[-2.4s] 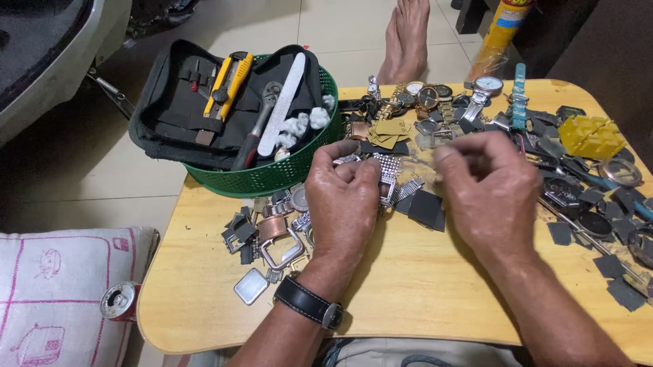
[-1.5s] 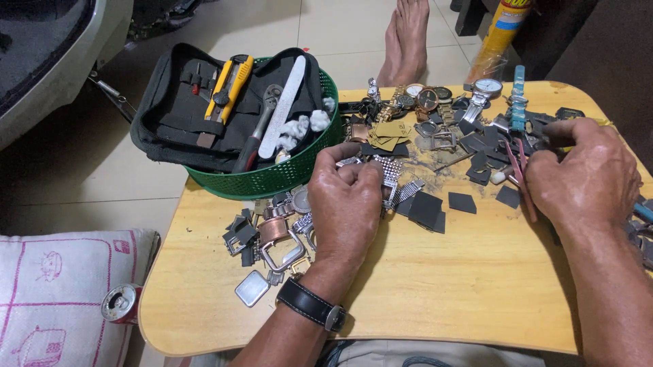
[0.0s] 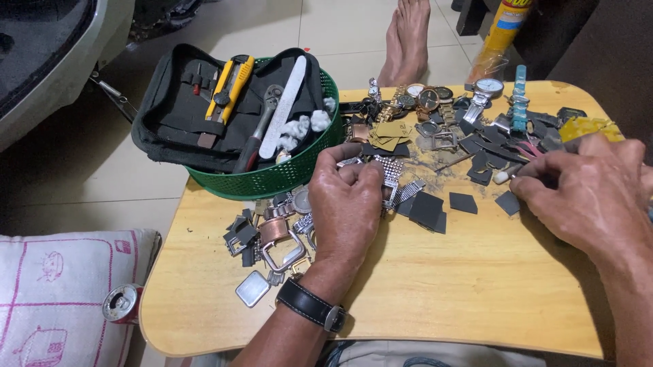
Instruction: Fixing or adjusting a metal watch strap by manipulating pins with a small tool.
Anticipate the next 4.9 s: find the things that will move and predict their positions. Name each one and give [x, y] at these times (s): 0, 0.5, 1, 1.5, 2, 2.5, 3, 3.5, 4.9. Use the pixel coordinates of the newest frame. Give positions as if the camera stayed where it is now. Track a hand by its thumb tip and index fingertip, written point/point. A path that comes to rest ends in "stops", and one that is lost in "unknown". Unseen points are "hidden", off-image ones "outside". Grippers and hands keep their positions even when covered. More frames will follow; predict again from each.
silver metal link watch strap: [390, 175] [390, 175] [391, 175] [380, 167] [381, 167] [378, 168] [377, 166] [377, 166] [388, 174]
small metal hammer with white tip: [507, 175] [493, 162] [488, 163] [441, 231] [443, 275] [437, 268] [442, 262] [439, 263] [434, 221]
left hand: [376, 170]/[358, 148] [376, 169]/[359, 148] [377, 169]/[360, 148] [365, 162]/[345, 142] [366, 163]/[348, 143] [365, 164]/[345, 143] [364, 160]/[343, 142] [362, 161]/[343, 145] [376, 165]/[373, 150]
right hand: [518, 179]/[538, 171] [503, 165]/[514, 181] [500, 173]/[509, 186] [428, 180]/[432, 164] [413, 187]/[417, 170] [405, 187]/[407, 172] [423, 174]/[428, 159] [422, 176]/[422, 160] [404, 170]/[411, 166]

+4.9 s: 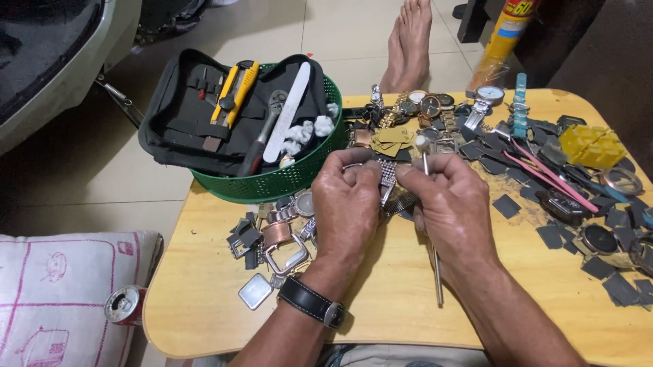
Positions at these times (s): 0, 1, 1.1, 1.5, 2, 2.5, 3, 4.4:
silver metal link watch strap: [387, 178] [402, 179] [402, 180] [409, 181] [406, 180] [409, 180] [412, 182] [414, 185]
small metal hammer with white tip: [432, 224] [444, 224] [446, 224] [455, 221] [435, 173] [450, 162] [442, 163] [447, 168]
left hand: [375, 169]/[372, 155] [400, 183]/[414, 172] [402, 186]/[414, 172] [405, 192]/[408, 184] [399, 191]/[400, 183] [404, 193]/[405, 183] [406, 192]/[409, 181] [409, 190]/[410, 182]
right hand: [402, 175]/[409, 171] [420, 166]/[417, 168] [422, 165]/[417, 167] [437, 175]/[420, 185] [440, 186]/[432, 191] [452, 174]/[453, 164] [446, 178]/[443, 168] [460, 183]/[458, 171]

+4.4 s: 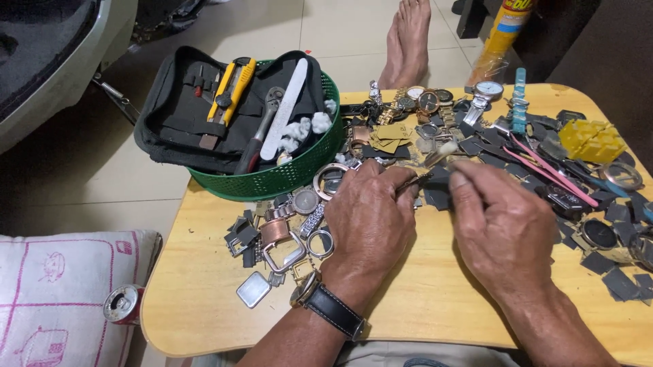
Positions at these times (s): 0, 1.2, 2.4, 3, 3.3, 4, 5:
small metal hammer with white tip: [447, 163] [442, 170] [440, 174] [440, 174] [446, 170] [449, 168] [441, 173]
right hand: [460, 178]/[458, 166] [458, 179]/[457, 173] [458, 188]/[454, 177] [457, 186]/[453, 177] [460, 182]/[458, 171] [462, 181]/[461, 168] [457, 182]/[450, 177]

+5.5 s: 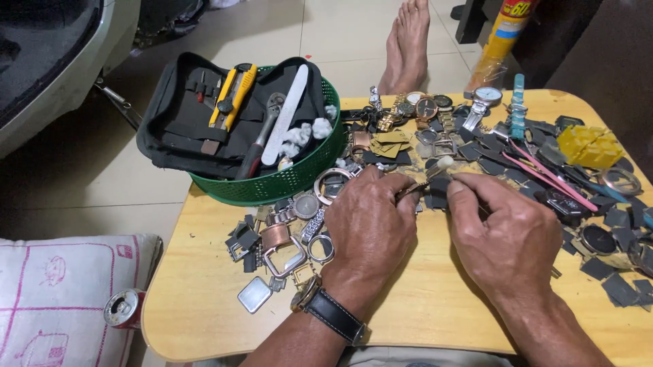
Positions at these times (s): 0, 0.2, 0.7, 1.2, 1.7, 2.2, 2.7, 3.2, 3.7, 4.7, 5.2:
silver metal link watch strap: [412, 189] [413, 188] [412, 187] [412, 187] [411, 187] [411, 187] [410, 188] [412, 188] [412, 188] [411, 188] [398, 170]
small metal hammer with white tip: [447, 175] [457, 169] [460, 173] [464, 176] [450, 186] [463, 176] [450, 185] [459, 180] [459, 180] [452, 183] [470, 180]
left hand: [409, 196]/[407, 188] [407, 196]/[406, 190] [408, 195]/[406, 187] [406, 195]/[406, 187] [406, 192]/[406, 187] [407, 194]/[407, 186] [408, 195]/[406, 188] [408, 194]/[407, 188] [408, 195]/[407, 188] [409, 195]/[406, 189] [396, 174]/[397, 171]
right hand: [463, 187]/[461, 176] [468, 181]/[468, 174] [472, 194]/[468, 180] [482, 192]/[482, 187] [466, 199]/[465, 193] [475, 194]/[480, 184] [467, 202]/[465, 194] [474, 196]/[478, 184] [478, 196]/[479, 188] [471, 195]/[469, 190] [486, 192]/[487, 182]

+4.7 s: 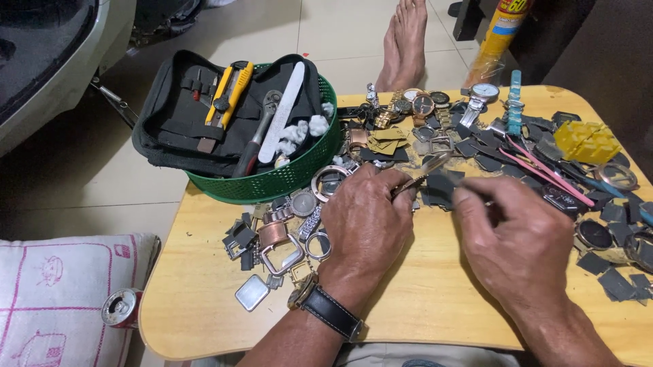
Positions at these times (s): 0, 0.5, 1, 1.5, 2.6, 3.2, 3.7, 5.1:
silver metal link watch strap: [408, 185] [395, 166] [423, 185] [437, 197] [390, 167] [391, 169] [388, 171] [421, 187]
small metal hammer with white tip: [449, 177] [467, 175] [538, 252] [538, 252] [446, 182] [449, 177] [471, 157] [538, 210]
left hand: [406, 191]/[403, 185] [393, 170]/[394, 167] [415, 176]/[414, 199] [454, 214]/[438, 189] [389, 168]/[390, 161] [389, 169]/[390, 163] [401, 175]/[394, 173] [410, 184]/[414, 176]
right hand: [468, 191]/[466, 186] [483, 188]/[485, 178] [423, 197]/[421, 154] [458, 178]/[462, 163] [463, 189]/[468, 190] [462, 186]/[468, 182] [488, 176]/[483, 171] [434, 181]/[439, 160]

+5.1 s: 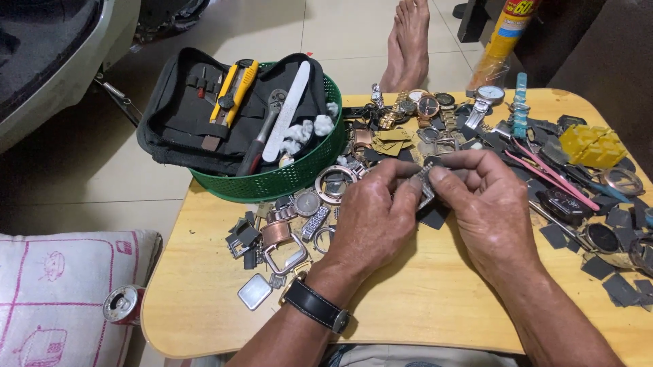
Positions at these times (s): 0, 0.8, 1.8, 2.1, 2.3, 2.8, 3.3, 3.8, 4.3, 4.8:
silver metal link watch strap: [424, 188] [422, 193] [426, 189] [426, 191] [423, 193] [429, 195] [422, 194] [426, 187] [411, 182] [416, 182]
small dark sandpaper piece: [433, 161] [430, 161] [432, 159] [432, 159] hidden hidden hidden [437, 175] hidden hidden
left hand: [414, 184]/[417, 176] [411, 186]/[421, 177] [415, 182]/[420, 171] [414, 181]/[413, 162] [412, 179]/[414, 163] [417, 187]/[424, 191] [413, 182]/[416, 189] [410, 181]/[416, 183] stops
right hand: [438, 181]/[443, 160] [431, 180]/[435, 167] [433, 169]/[443, 152] [435, 170]/[443, 151] [432, 177]/[437, 155] [435, 172]/[443, 156] [428, 182]/[433, 150] [448, 161]/[451, 159] [442, 178]/[450, 137] [435, 178]/[432, 156]

